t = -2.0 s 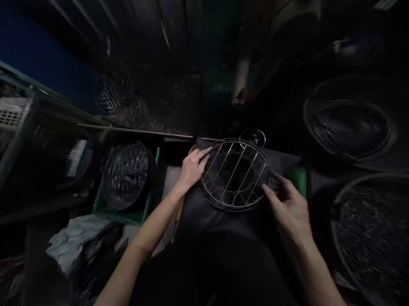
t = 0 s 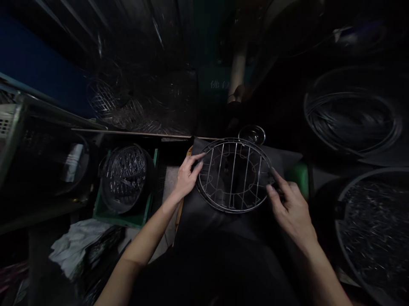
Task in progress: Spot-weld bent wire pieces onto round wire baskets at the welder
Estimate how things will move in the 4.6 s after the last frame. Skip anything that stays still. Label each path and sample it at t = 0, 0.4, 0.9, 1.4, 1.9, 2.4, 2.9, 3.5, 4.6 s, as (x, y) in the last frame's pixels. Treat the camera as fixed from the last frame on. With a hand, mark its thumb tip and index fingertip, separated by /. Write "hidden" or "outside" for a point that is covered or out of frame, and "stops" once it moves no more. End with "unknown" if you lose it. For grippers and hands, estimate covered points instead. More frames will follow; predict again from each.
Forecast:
left hand: (202, 163)/(204, 153) (205, 165)/(206, 150) (203, 163)/(202, 161) (213, 163)/(200, 161) (214, 162)/(205, 159) (213, 162)/(205, 159) (217, 165)/(205, 162) (219, 166)/(205, 163) (219, 157)/(218, 144)
right hand: (268, 186)/(271, 169) (265, 186)/(268, 172) (266, 185)/(274, 172) (267, 182)/(269, 176) (277, 174)/(277, 169) (268, 167)/(272, 172) (251, 172)/(261, 167) stops

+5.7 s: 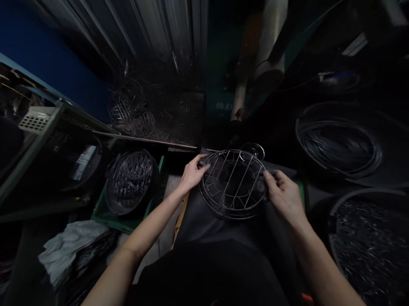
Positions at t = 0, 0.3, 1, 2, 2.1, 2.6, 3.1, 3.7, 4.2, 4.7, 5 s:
round wire basket: (233, 182) (234, 182) (235, 182) (237, 182) (236, 182) (236, 181) (249, 167) (250, 180) (246, 178) (252, 180) (251, 181)
left hand: (210, 165)/(208, 156) (209, 165)/(208, 156) (214, 160)/(218, 154) (213, 161)/(218, 155) (213, 161)/(219, 156) (213, 162)/(215, 155) (208, 174)/(209, 164) (238, 182)/(247, 151) (236, 184)/(233, 151) (239, 183)/(243, 157) (234, 182)/(242, 162)

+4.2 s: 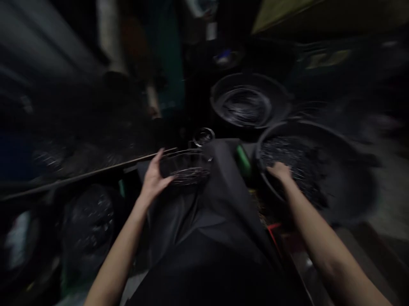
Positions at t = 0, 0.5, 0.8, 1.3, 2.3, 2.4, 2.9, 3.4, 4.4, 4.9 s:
round wire basket: (185, 167) (188, 167) (189, 168) (172, 154) (160, 133) (160, 132) (159, 129) (157, 127) (168, 150) (176, 163)
bent wire piece: hidden hidden (209, 168) (173, 157) (160, 138) (160, 137) (160, 136) (160, 137) hidden hidden
left hand: (180, 176)/(163, 150) (182, 174)/(172, 151) (179, 175)/(175, 156) (166, 163)/(162, 145) (158, 146)/(150, 131) (157, 145)/(150, 130) (157, 141)/(150, 126) (157, 138)/(149, 124) (166, 155)/(162, 138) (169, 175)/(158, 153)
right hand: (266, 162)/(271, 168) (236, 169)/(236, 167) (209, 173)/(212, 173) (172, 153)/(178, 154) (163, 141)/(164, 139) (163, 140)/(164, 139) (162, 137)/(163, 135) (161, 134)/(163, 133) (232, 145)/(236, 141) unknown

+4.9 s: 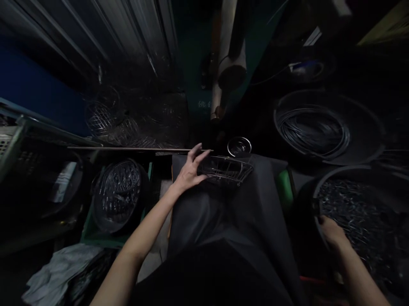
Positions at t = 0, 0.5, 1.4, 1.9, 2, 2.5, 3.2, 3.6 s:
round wire basket: (223, 170) (230, 169) (228, 165) (223, 154) (223, 151) (220, 137) (219, 128) (218, 127)
bent wire piece: hidden hidden (248, 174) (225, 153) (224, 150) (219, 141) stops
left hand: (210, 179)/(207, 154) (220, 178)/(223, 154) (210, 170)/(222, 152) (207, 162)/(218, 145) (206, 161)/(217, 143) (206, 148)/(212, 131) (203, 141)/(211, 123) (203, 138)/(210, 122)

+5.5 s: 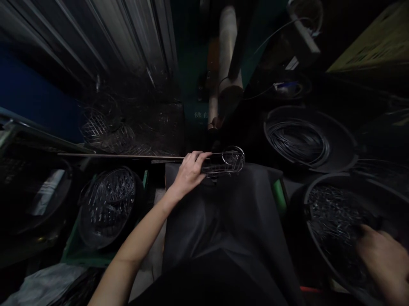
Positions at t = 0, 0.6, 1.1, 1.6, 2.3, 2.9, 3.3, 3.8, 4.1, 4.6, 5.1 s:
round wire basket: (219, 164) (221, 159) (219, 152) (219, 143) (218, 136) (218, 134) (223, 151) (225, 173) (226, 171) (227, 172) (226, 162)
bent wire piece: hidden (228, 160) (219, 154) (217, 151) (216, 151) hidden hidden hidden hidden hidden hidden
bent wire piece: hidden hidden hidden hidden hidden hidden hidden (229, 177) (239, 172) (236, 177) (235, 166)
left hand: (201, 171)/(211, 154) (205, 164)/(218, 150) (202, 161)/(212, 146) (201, 152)/(211, 138) (204, 145)/(211, 130) (203, 143)/(210, 129) (211, 160)/(214, 144) (213, 181)/(217, 165) (211, 179)/(216, 163) (211, 180)/(216, 163) (209, 172)/(215, 155)
right hand: (348, 220)/(359, 232) (230, 162)/(233, 164) (220, 158)/(221, 158) (220, 151)/(220, 150) (219, 144)/(220, 142) (225, 148)/(229, 141) (285, 188)/(285, 183) (229, 177)/(228, 177) (239, 175)/(239, 176) (237, 178)/(238, 176) (236, 169)/(237, 170)

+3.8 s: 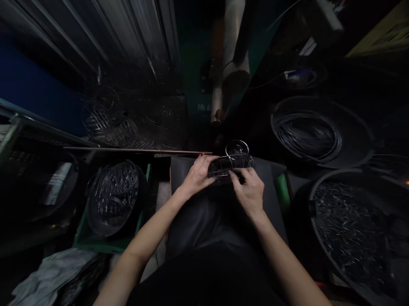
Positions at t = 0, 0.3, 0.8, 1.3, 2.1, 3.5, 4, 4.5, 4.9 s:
round wire basket: (226, 167) (228, 165) (228, 166) (228, 156) (223, 137) (224, 151) (224, 166) (223, 169) (226, 169)
bent wire piece: (230, 171) (241, 166) (237, 171) (237, 160) (220, 143) hidden hidden hidden hidden
left hand: (214, 175)/(218, 159) (212, 173)/(217, 157) (213, 174)/(218, 157) (210, 166)/(216, 149) (206, 148)/(212, 131) (210, 158)/(218, 141) (209, 178)/(202, 153) (207, 173)/(212, 150) (205, 171)/(217, 153)
right hand: (231, 171)/(229, 171) (241, 169)/(241, 170) (239, 172)/(240, 170) (238, 163)/(238, 164) (223, 144)/(224, 143) (323, 188)/(326, 193) (314, 218)/(318, 222) unknown

